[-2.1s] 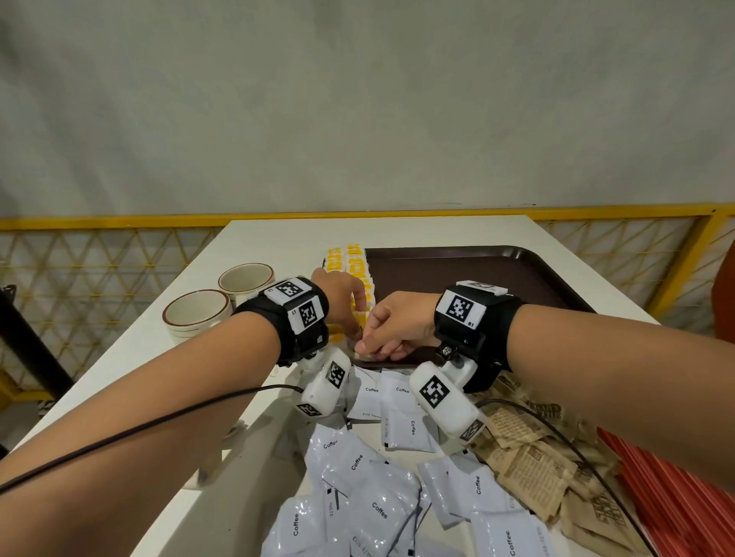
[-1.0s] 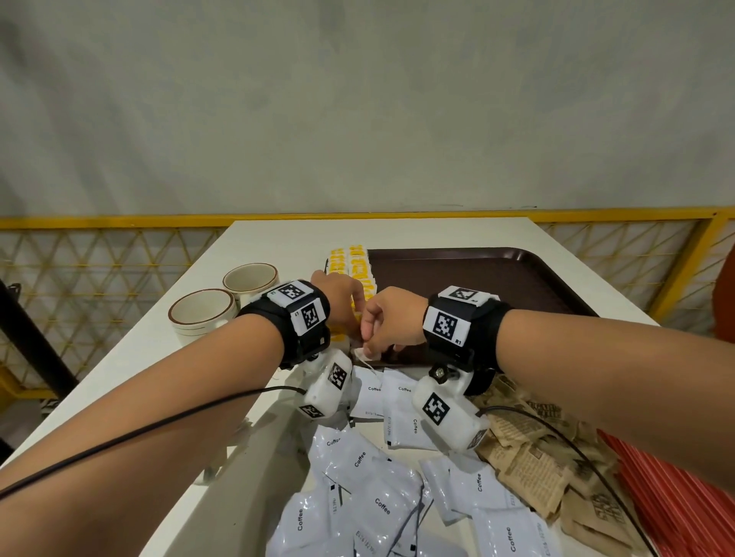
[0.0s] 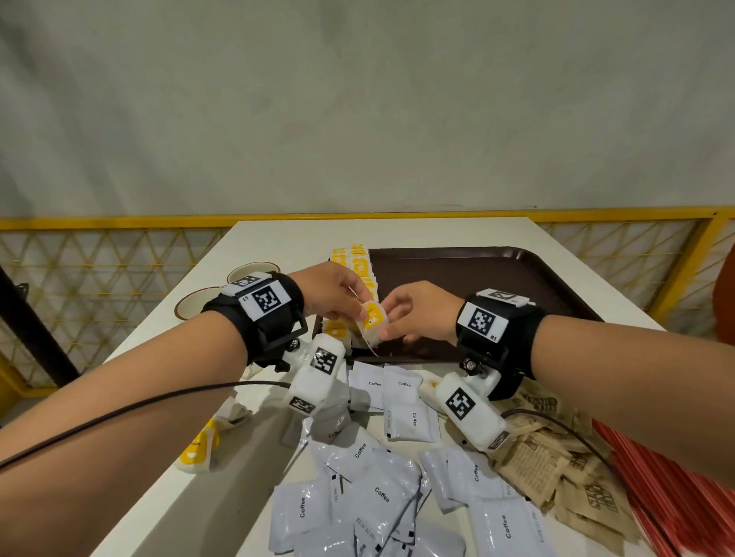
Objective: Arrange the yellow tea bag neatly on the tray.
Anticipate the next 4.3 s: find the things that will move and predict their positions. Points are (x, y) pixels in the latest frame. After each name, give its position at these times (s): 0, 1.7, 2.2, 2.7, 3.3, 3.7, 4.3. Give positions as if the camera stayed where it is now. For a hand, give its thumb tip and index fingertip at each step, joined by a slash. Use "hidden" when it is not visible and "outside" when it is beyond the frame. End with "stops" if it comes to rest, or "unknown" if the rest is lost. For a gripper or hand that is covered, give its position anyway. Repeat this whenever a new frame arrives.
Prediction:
white tea bag with yellow tag: (371, 320) (364, 340) stops
white tea bag with yellow tag: hidden hidden hidden hidden hidden (204, 441) (302, 331)
white tea bag with yellow tag: (431, 393) hidden hidden hidden (433, 393) (422, 387) (408, 325)
left hand: (366, 318)/(370, 306) (348, 256)/(350, 282) unknown
right hand: (376, 337)/(376, 318) (368, 319)/(364, 314) (373, 306)/(366, 300) (383, 318)/(378, 312) (429, 417)/(426, 386) (408, 410)/(401, 374) (409, 326)/(395, 308)

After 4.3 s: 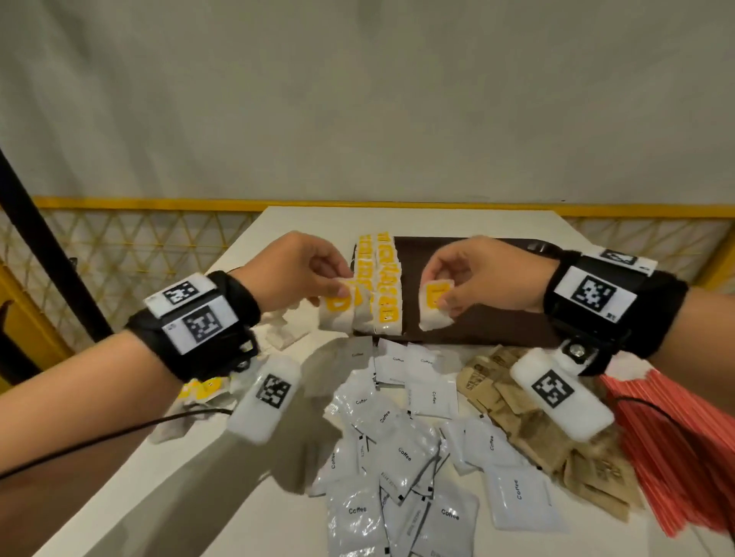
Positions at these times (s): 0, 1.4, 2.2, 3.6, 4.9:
white tea bag with yellow tag: (336, 306) (407, 235) (412, 237) (406, 242) (403, 235)
white tea bag with yellow tag: (435, 304) (427, 243) (427, 242) (420, 246) (407, 245)
left hand: (348, 290)/(348, 280) (403, 230)/(401, 226) (407, 234)/(407, 230) (404, 229)/(404, 227) (395, 233)/(399, 230)
right hand: (436, 305)/(424, 288) (427, 239)/(427, 230) (432, 237)/(428, 226) (417, 244)/(419, 233) (405, 249)/(411, 239)

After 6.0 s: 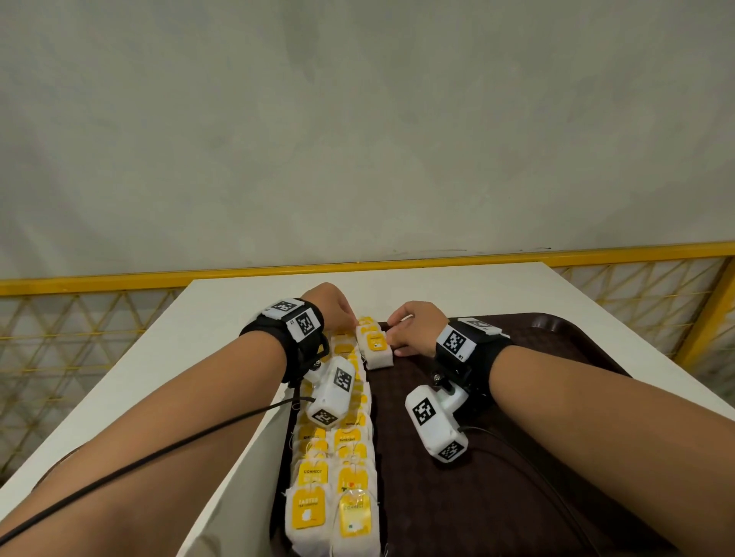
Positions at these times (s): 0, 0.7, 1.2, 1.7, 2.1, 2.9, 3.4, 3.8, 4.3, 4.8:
left hand: (356, 321)/(351, 323) (341, 292)/(343, 296) (312, 311)/(309, 339) (344, 320)/(338, 322) (361, 327)/(349, 327) (327, 314)/(316, 330) (320, 312)/(312, 327) (345, 314)/(343, 318) (359, 326)/(346, 327) (359, 325)/(348, 324)
right hand: (387, 343)/(387, 329) (390, 344)/(390, 340) (377, 345)/(370, 337) (371, 355)/(381, 354) (365, 359)/(378, 354) (374, 345)/(368, 338) (377, 340)/(377, 331) (382, 347)/(383, 328) (367, 346)/(381, 350) (375, 350)/(382, 346)

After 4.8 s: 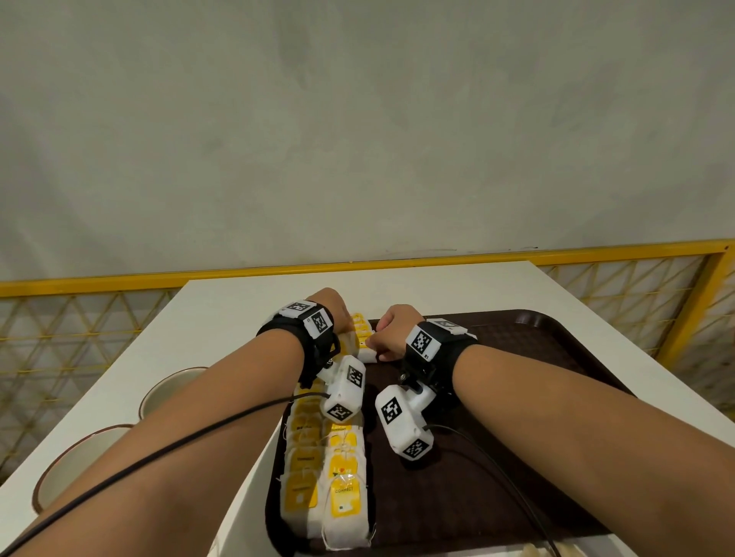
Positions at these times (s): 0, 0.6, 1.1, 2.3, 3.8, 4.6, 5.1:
left hand: (351, 323)/(340, 322) (316, 320)/(310, 328) (282, 373)/(299, 386) outside/(156, 519) outside outside outside
right hand: (367, 346)/(373, 343) (376, 334)/(373, 319) (331, 395)/(320, 383) outside outside outside outside

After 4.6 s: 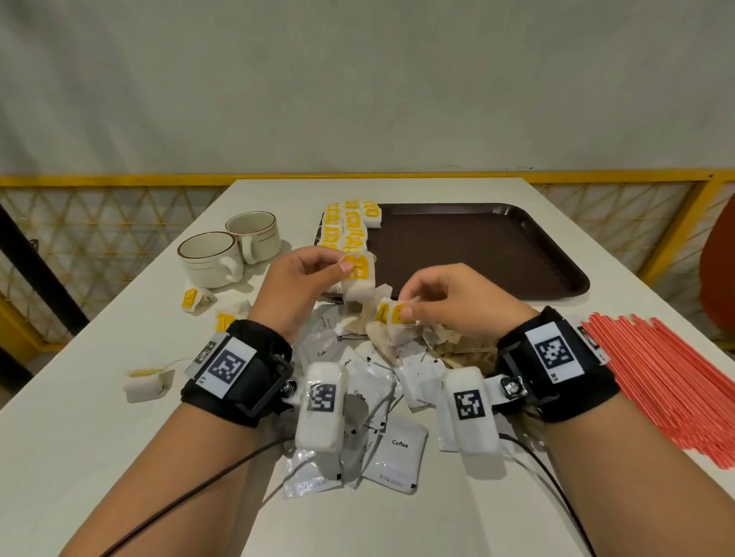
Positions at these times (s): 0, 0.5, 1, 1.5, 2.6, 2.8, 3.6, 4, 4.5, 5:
white tea bag with yellow tag: (358, 276) (381, 294) (351, 275) (364, 289) (374, 290) (374, 288) (319, 265) stops
tea bag with yellow and red tag: hidden hidden (385, 323) (375, 332) (384, 325) (383, 324) (325, 277) (318, 275) (320, 277) (321, 281)
left hand: (351, 264)/(354, 262) (370, 274)/(376, 273) (343, 264)/(338, 260) (359, 275)/(361, 274) (367, 283)/(368, 277) (367, 285)/(369, 280) (319, 267)/(318, 253) (312, 264)/(309, 252) (315, 266)/(313, 255) (317, 268)/(315, 258)
right hand: (397, 312)/(396, 308) (384, 292)/(388, 258) (382, 363)/(401, 340) (383, 312)/(377, 301) (389, 317)/(378, 277) (386, 309)/(377, 272) (408, 326)/(407, 309) (418, 310)/(406, 311) (393, 304)/(384, 308) (386, 320)/(385, 315)

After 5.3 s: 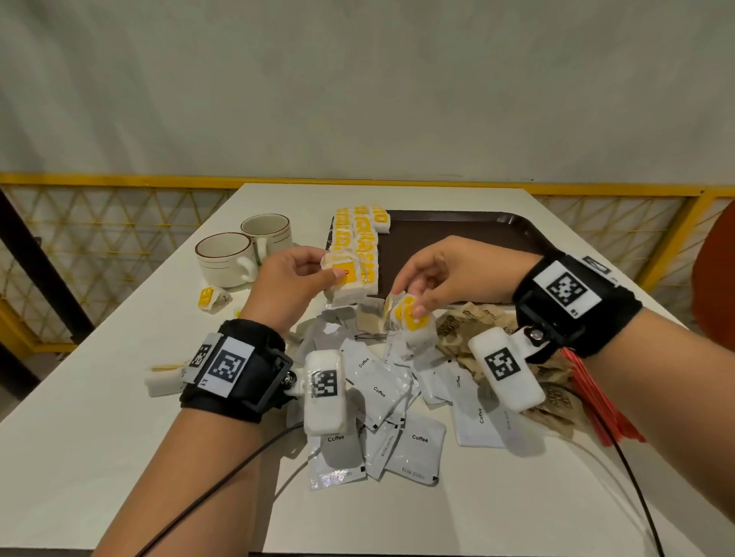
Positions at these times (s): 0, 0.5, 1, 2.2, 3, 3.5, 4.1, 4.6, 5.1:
white tea bag with yellow tag: (339, 270) (372, 289) (369, 306) (376, 281) (377, 290) (355, 277) (316, 255) stops
tea bag with yellow and red tag: (345, 281) (376, 310) (374, 319) (378, 301) (384, 304) (363, 288) (324, 265) stops
white tea bag with yellow tag: (413, 319) (393, 297) (395, 291) (400, 304) (390, 299) (368, 293) (331, 272) stops
white tea bag with yellow tag: hidden hidden hidden hidden hidden (394, 302) (392, 290) (375, 306) (377, 304)
left hand: (342, 272)/(341, 262) (370, 288)/(377, 275) (366, 285)/(376, 284) (370, 281)/(373, 282) (372, 281)/(374, 252) (361, 276)/(355, 249) (318, 256)/(306, 235) stops
right hand: (409, 314)/(392, 297) (392, 286)/(389, 271) (401, 273)/(398, 260) (404, 292)/(388, 272) (392, 286)/(386, 266) (380, 276)/(380, 271) (379, 277)/(381, 276) (380, 285)/(377, 294) (394, 301)/(387, 309)

